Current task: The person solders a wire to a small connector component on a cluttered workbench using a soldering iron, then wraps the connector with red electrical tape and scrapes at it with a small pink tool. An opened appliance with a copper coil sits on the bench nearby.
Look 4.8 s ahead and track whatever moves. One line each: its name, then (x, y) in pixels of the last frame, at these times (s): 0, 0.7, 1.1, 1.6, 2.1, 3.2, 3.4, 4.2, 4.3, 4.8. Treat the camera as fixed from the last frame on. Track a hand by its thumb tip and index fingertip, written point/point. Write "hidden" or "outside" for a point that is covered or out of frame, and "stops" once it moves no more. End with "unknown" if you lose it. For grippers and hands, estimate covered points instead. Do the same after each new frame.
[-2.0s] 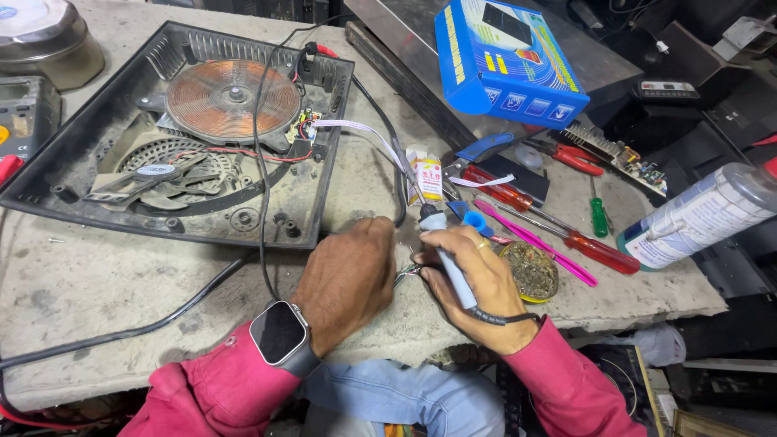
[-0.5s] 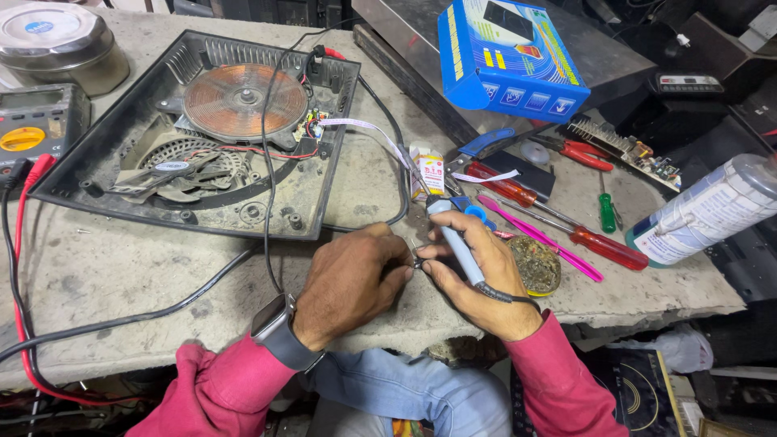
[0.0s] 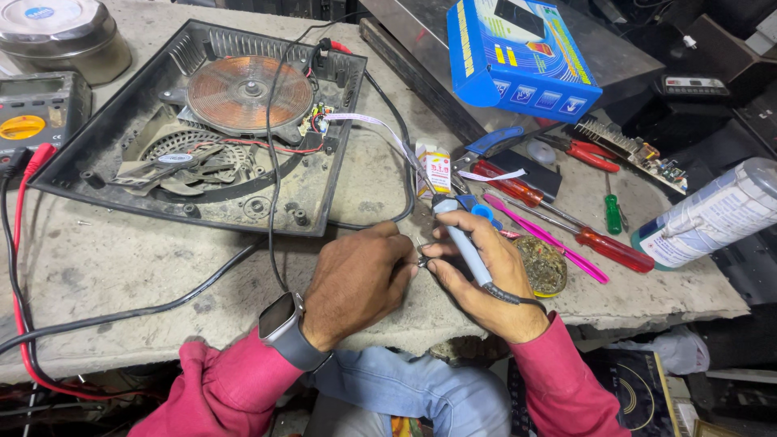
grey-blue soldering iron: (452, 221) (486, 292) (417, 286) (399, 278) (377, 275) (431, 209) (392, 193) (402, 193) (415, 196) (426, 210)
small black connector: (422, 260) (375, 239) (343, 233) (334, 228) (337, 232) (350, 230) (365, 227) (382, 228) (394, 234) (406, 249)
thin black wire: (273, 209) (236, 195) (212, 196) (207, 191) (209, 195) (218, 192) (230, 186) (249, 183) (258, 185) (269, 196)
left hand: (414, 272)/(404, 266) (362, 247)/(355, 248) (332, 243)/(327, 242) (323, 238)/(320, 236) (326, 243)/(322, 241) (338, 240)/(334, 239) (353, 236)/(349, 231) (370, 239)/(366, 231) (381, 247)/(375, 236) (387, 259)/(390, 217)
right hand: (435, 266)/(442, 217) (494, 300)/(507, 287) (424, 291)/(435, 280) (402, 285)/(414, 270) (380, 299)/(390, 280) (424, 243)/(434, 210) (385, 231)/(384, 195) (394, 233)/(393, 196) (407, 239)/(405, 200) (420, 256)/(419, 215)

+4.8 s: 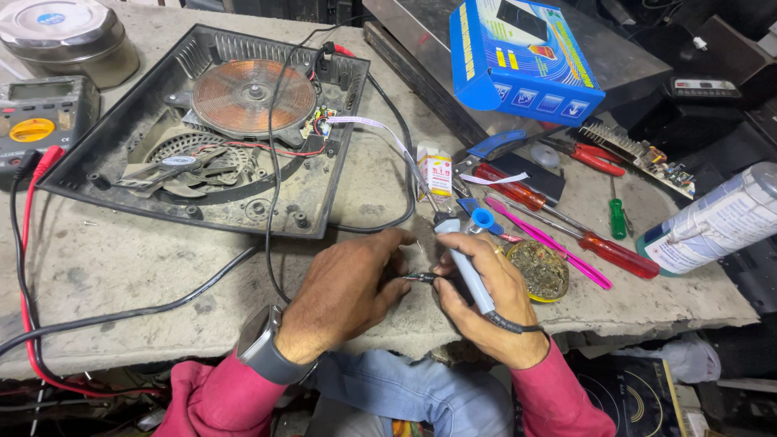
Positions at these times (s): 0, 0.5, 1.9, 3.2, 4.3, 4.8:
grey-blue soldering iron: (449, 232) (434, 255) (487, 240) (468, 233) (456, 273) (398, 268)
small black connector: (426, 277) (413, 305) (445, 296) (443, 277) (329, 273) (324, 286)
thin black wire: (271, 214) (240, 237) (291, 226) (306, 214) (201, 214) (189, 224)
left hand: (404, 287)/(407, 239) (390, 310)/(403, 248) (430, 309)/(427, 304) (412, 291)/(432, 276) (313, 272)/(310, 265) (304, 291)/(306, 281)
right hand: (441, 284)/(442, 238) (426, 314)/(429, 262) (454, 301)/(488, 241) (447, 289)/(467, 237) (472, 285)/(474, 264) (409, 271)/(404, 256)

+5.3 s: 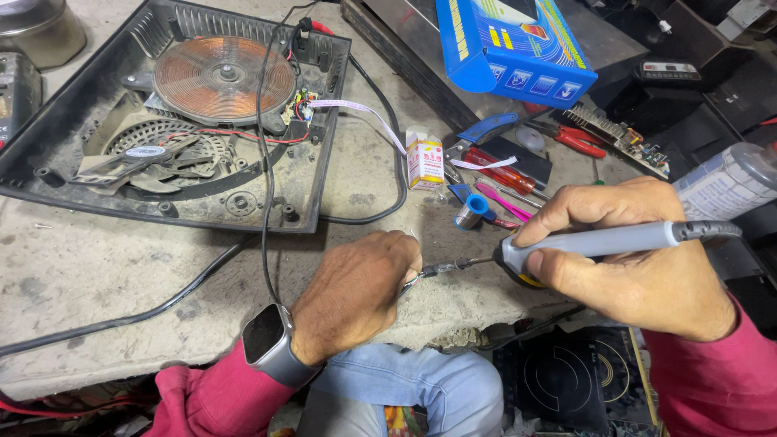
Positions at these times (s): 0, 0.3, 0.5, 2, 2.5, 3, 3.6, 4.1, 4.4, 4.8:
grey-blue soldering iron: (522, 255) (507, 266) (510, 291) (474, 306) (448, 299) (415, 358) (491, 258) (448, 294) (530, 300) (556, 293)
small black connector: (427, 271) (438, 272) (437, 279) (401, 285) (390, 285) (371, 300) (347, 307) (412, 335) (478, 347) (505, 338)
thin black wire: (267, 209) (278, 209) (274, 217) (233, 222) (226, 222) (196, 242) (172, 245) (224, 269) (281, 286) (313, 270)
left hand: (394, 284)/(405, 267) (401, 285)/(415, 272) (400, 291)/(411, 278) (368, 295)/(377, 285) (355, 294)/(366, 281) (343, 313)/(350, 298) (330, 296)/(326, 285) (392, 315)/(388, 303) (442, 317)/(432, 306) (462, 293)/(463, 283)
right hand: (538, 260)/(524, 246) (524, 277)/(517, 270) (531, 310)/(515, 292) (488, 320)/(487, 301) (459, 312)/(461, 299) (426, 397)/(424, 366) (514, 302)/(503, 254) (423, 337)/(437, 305) (483, 353)/(523, 315) (511, 348)/(556, 309)

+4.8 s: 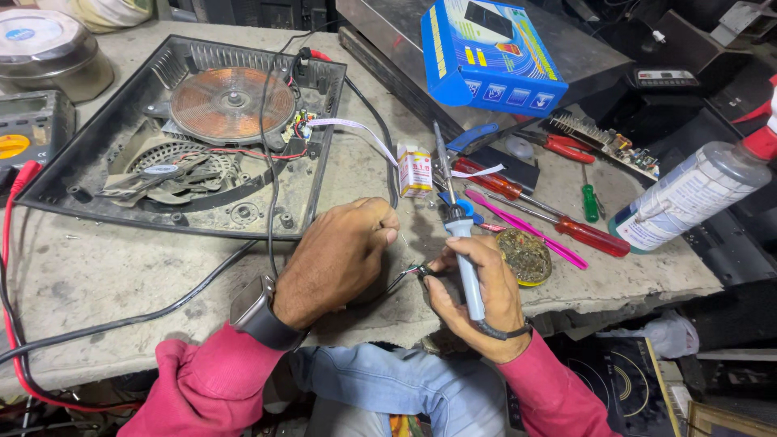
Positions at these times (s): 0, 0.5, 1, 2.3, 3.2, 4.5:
grey-blue soldering iron: (460, 233) (454, 228) (460, 223) (467, 222) (464, 220) (438, 216)
small black connector: (422, 269) (411, 263) (423, 261) (433, 260) (429, 257) (414, 250)
thin black wire: (271, 214) (265, 212) (280, 204) (293, 204) (290, 202) (271, 192)
left hand: (387, 235)/(388, 227) (400, 270)/(397, 250) (414, 265)/(403, 246) (410, 251)/(406, 252) (416, 250)/(406, 256) (391, 263)/(394, 248)
right hand: (433, 282)/(454, 241) (424, 273)/(447, 233) (433, 273)/(457, 230) (440, 272)/(462, 228) (436, 270)/(460, 226) (421, 259)/(436, 222)

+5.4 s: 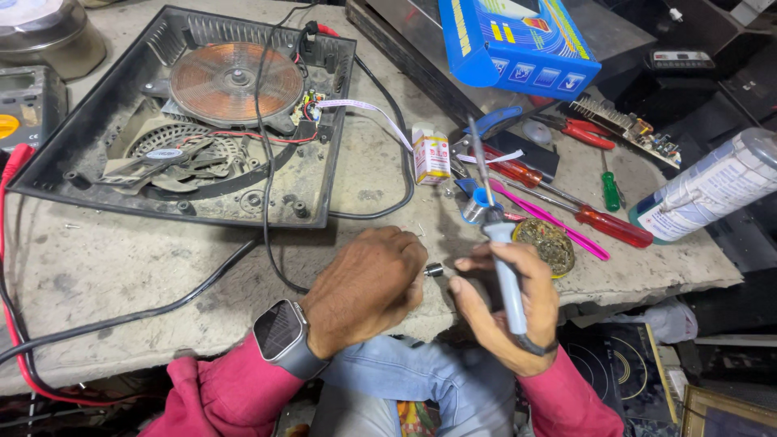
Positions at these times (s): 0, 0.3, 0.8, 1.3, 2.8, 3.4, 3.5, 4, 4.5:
grey-blue soldering iron: (499, 237) (523, 312) (479, 325) (461, 319) (447, 216) (483, 227) (489, 229) (497, 252) (515, 270)
small black connector: (433, 269) (404, 263) (399, 257) (396, 253) (421, 248) (453, 262) (459, 267) (465, 285) (452, 288)
thin black wire: (266, 209) (244, 203) (241, 199) (241, 195) (261, 183) (296, 192) (302, 194) (294, 212) (283, 218)
left hand: (413, 286)/(407, 269) (393, 283)/(383, 263) (383, 279)/(376, 263) (378, 274)/(373, 258) (408, 273)/(403, 254) (436, 273)/(430, 263) (435, 261)/(439, 254) (441, 284)/(434, 278) (424, 313)/(428, 301)
right hand: (463, 285)/(499, 247) (533, 328)/(549, 304) (485, 334)/(502, 316) (466, 327)/(479, 316) (429, 253)/(441, 219) (464, 270)/(479, 232) (470, 273)/(486, 235) (477, 290)/(496, 257) (483, 314)/(514, 279)

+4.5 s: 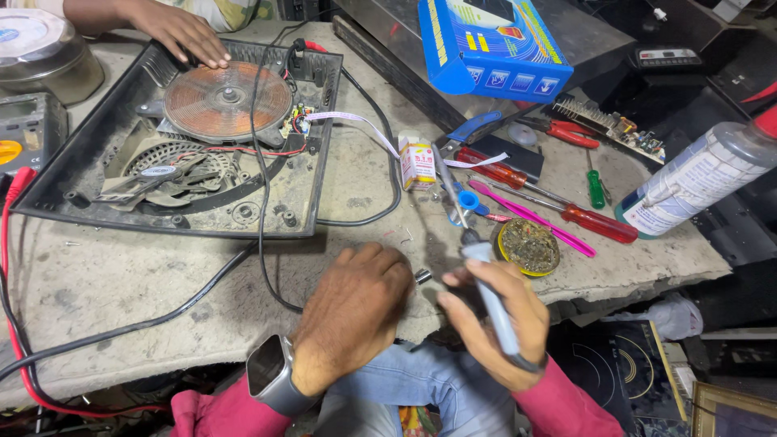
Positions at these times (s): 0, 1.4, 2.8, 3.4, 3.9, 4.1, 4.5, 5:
grey-blue soldering iron: (478, 256) (446, 317) (426, 252) (447, 258) (450, 255) (446, 254) (453, 246) (430, 250)
small black connector: (422, 276) (386, 277) (398, 292) (419, 300) (420, 297) (416, 296) (423, 286) (401, 285)
thin black wire: (262, 216) (229, 216) (239, 222) (261, 225) (263, 226) (262, 225) (276, 215) (253, 218)
left hand: (396, 300)/(401, 288) (368, 301)/(368, 288) (383, 290)/(375, 279) (367, 267)/(360, 256) (409, 309)/(403, 300) (400, 306)/(393, 301) (411, 297)/(406, 286) (383, 294)/(379, 289)
right hand: (453, 299)/(476, 264) (452, 335)/(457, 311) (413, 295)/(419, 258) (431, 304)/(442, 265) (434, 299)/(444, 262) (428, 298)/(438, 260) (436, 289)/(447, 251) (414, 288)/(422, 256)

